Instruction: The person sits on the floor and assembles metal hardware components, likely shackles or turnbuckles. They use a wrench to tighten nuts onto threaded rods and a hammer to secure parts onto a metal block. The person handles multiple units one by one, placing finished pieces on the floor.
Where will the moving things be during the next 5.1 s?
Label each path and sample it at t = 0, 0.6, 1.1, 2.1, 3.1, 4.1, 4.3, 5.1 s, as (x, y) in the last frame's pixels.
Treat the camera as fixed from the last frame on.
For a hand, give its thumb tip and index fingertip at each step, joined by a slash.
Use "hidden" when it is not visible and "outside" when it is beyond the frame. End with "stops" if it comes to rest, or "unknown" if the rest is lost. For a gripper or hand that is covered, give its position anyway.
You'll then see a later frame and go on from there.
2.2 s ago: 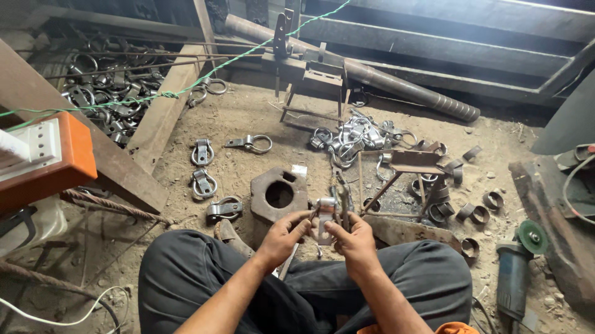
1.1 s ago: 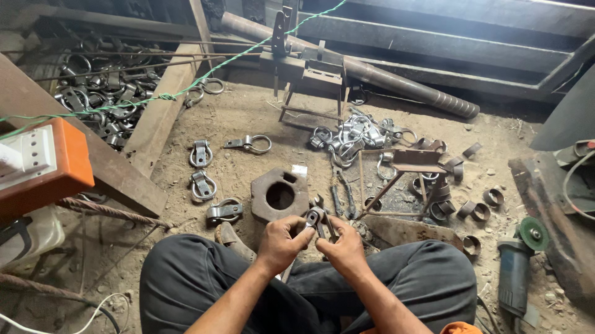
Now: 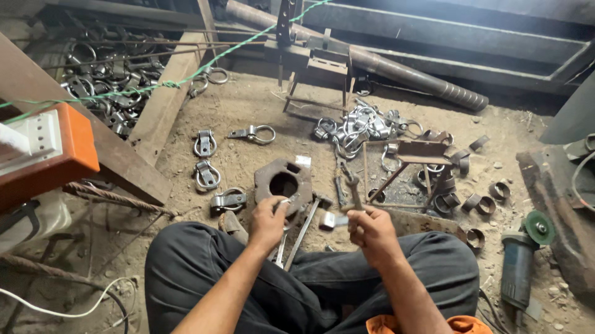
folded steel strap bracket: (332, 221) (317, 214) (298, 196) (279, 203) (289, 202) (289, 204) (290, 192) (294, 201)
small open-end wrench: (354, 193) (325, 211) (334, 217) hidden (327, 214) stops
metal-handled hammer: (303, 232) (303, 232) (303, 232) (302, 257) (198, 326) (246, 273) (277, 264) (294, 257)
left hand: (286, 204)/(287, 201) (312, 215)/(317, 213) (295, 204)/(303, 202) (284, 212)/(288, 215) (280, 221)/(282, 222) (283, 220)/(282, 220) (294, 204)/(301, 209) (299, 211)/(298, 216)
right hand: (350, 213)/(344, 210) (317, 229)/(324, 220) (328, 223)/(334, 209) (320, 209)/(320, 200) (322, 237)/(318, 256) (322, 234)/(321, 253) (332, 228)/(330, 248) (330, 227)/(329, 246)

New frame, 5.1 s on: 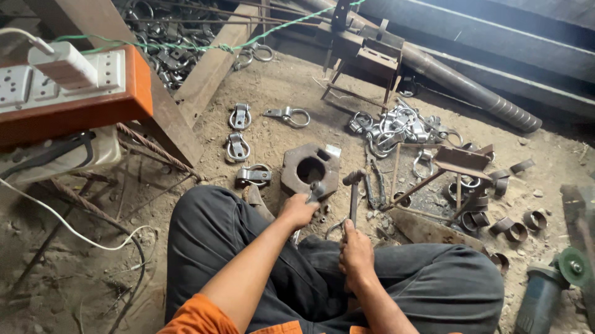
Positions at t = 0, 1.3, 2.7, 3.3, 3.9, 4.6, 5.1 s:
metal-handled hammer: (353, 207) (327, 208) (324, 206) (322, 207) (351, 210) (343, 194) (326, 194)
left hand: (319, 201)/(318, 206) (302, 205)/(303, 208) (302, 203)/(303, 206) (302, 204)/(303, 208) (306, 199)/(310, 207) (313, 196)/(309, 217) (311, 196)/(306, 206)
right hand: (350, 222)/(345, 240) (342, 231)/(339, 247) (341, 223)/(338, 239) (336, 226)/(334, 241) (347, 224)/(343, 243) (352, 221)/(342, 242) (342, 221)/(337, 241)

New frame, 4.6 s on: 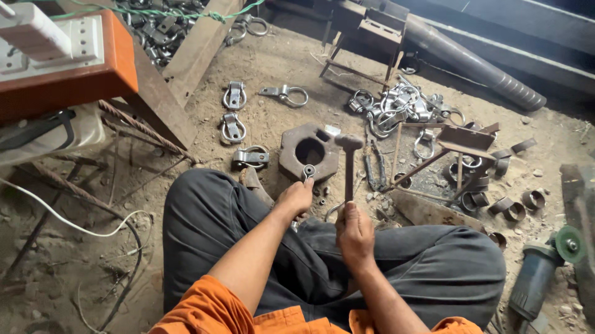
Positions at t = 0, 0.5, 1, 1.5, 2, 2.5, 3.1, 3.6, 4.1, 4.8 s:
folded steel strap bracket: (309, 173) (308, 171) (307, 171) (333, 170) (332, 170) (316, 168) (324, 199) (324, 214) stops
metal-handled hammer: (350, 178) (329, 178) (347, 188) (388, 189) (400, 170) (400, 170) (400, 170) (400, 170) (400, 170) (379, 163)
U-shaped steel shackle bow: (334, 212) (334, 212) (334, 212) (334, 212) (334, 212) (334, 212) (340, 224) (351, 182) (336, 166) (331, 153)
left hand: (311, 178)/(306, 199) (309, 178)/(304, 189) (311, 176)/(313, 190) (331, 175)/(345, 182) (328, 170)/(334, 184) (313, 174)/(311, 171) (318, 201)/(319, 199) (341, 188)/(338, 187) (317, 154)/(326, 165) (314, 148)/(322, 159)
right hand: (352, 203)/(341, 225) (342, 204)/(336, 224) (348, 205)/(339, 213) (392, 200)/(390, 195) (344, 179)/(344, 166) (350, 203)/(358, 199) (347, 220)/(358, 222) (363, 179)/(362, 187) (370, 172)/(365, 180) (379, 192)/(383, 186)

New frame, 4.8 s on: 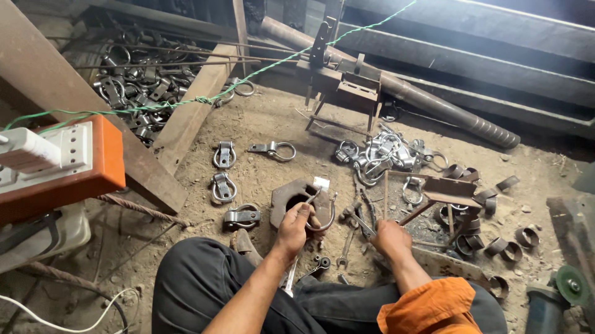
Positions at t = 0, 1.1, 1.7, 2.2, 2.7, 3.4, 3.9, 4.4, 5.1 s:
metal-handled hammer: (367, 231) (335, 222) (329, 234) (372, 204) (404, 185) (426, 193) (408, 217) (449, 211) (386, 271)
U-shaped steel shackle bow: (321, 212) (303, 198) (310, 203) (313, 204) (331, 208) (326, 194) (315, 207) stops
left hand: (305, 203)/(314, 213) (297, 198)/(297, 201) (304, 203)/(306, 205) (310, 206)/(307, 204) (323, 196)/(327, 199) (320, 198)/(320, 201) (310, 208)/(306, 206) (309, 208)/(307, 209) (298, 195)/(309, 196)
right hand: (376, 237)/(380, 231) (346, 216)/(337, 233) (374, 205)/(360, 214) (375, 211)/(367, 223) (349, 212)/(356, 216) (363, 210)/(366, 219) (358, 221)/(353, 233) (405, 219)/(388, 224) (364, 243)/(375, 239)

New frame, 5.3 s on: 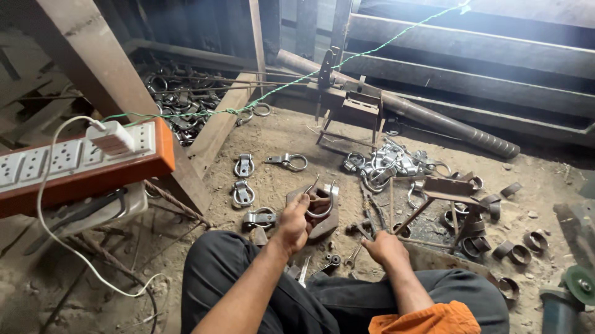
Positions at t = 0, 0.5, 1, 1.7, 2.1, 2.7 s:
metal-handled hammer: (369, 238) (367, 240) (416, 202) (380, 221) (352, 222) (328, 237)
U-shaped steel shackle bow: (319, 202) (313, 205) (315, 206) (313, 208) (310, 227) (313, 229)
left hand: (305, 195)/(319, 195) (305, 198)/(315, 201) (311, 208)/(311, 208) (305, 200)/(308, 207) (301, 218)/(301, 227) (302, 224)/(300, 233)
right hand: (363, 240)/(377, 239) (368, 246)/(375, 241) (409, 214)/(393, 210) (374, 215)/(373, 227) (344, 227)/(348, 237) (333, 240)/(333, 255)

